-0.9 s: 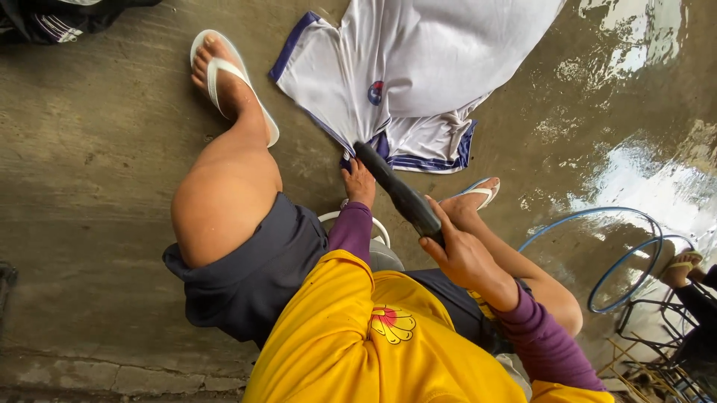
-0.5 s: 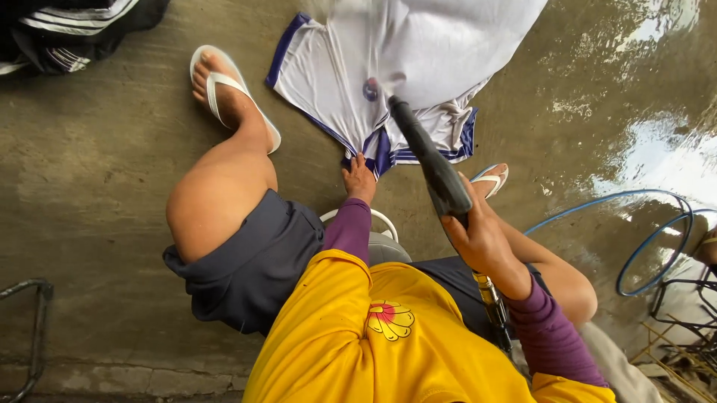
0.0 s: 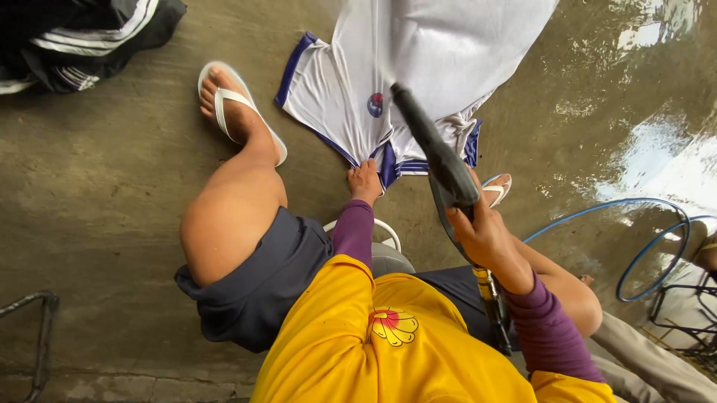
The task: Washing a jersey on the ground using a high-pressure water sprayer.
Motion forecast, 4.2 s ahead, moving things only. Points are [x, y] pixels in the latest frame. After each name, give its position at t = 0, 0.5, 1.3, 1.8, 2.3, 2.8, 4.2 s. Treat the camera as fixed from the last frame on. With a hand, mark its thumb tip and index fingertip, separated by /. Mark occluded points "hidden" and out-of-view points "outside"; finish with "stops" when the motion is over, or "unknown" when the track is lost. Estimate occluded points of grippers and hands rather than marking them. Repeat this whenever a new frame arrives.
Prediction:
black pressure washer spray gun: [444, 162] [424, 158] [443, 203] [455, 238] [462, 235] [462, 230] [479, 218]
left hand: [374, 176]/[373, 166] [364, 164]/[367, 158] [362, 172]/[364, 173] [362, 178]/[364, 178] [369, 173]/[380, 167] [368, 180]/[379, 176] [365, 186]/[380, 176]
right hand: [449, 210]/[466, 166] [428, 203]/[444, 161] [453, 240]/[462, 213] [461, 272]/[469, 250] [467, 265]/[483, 239] [469, 265]/[485, 232] [475, 258]/[489, 220]

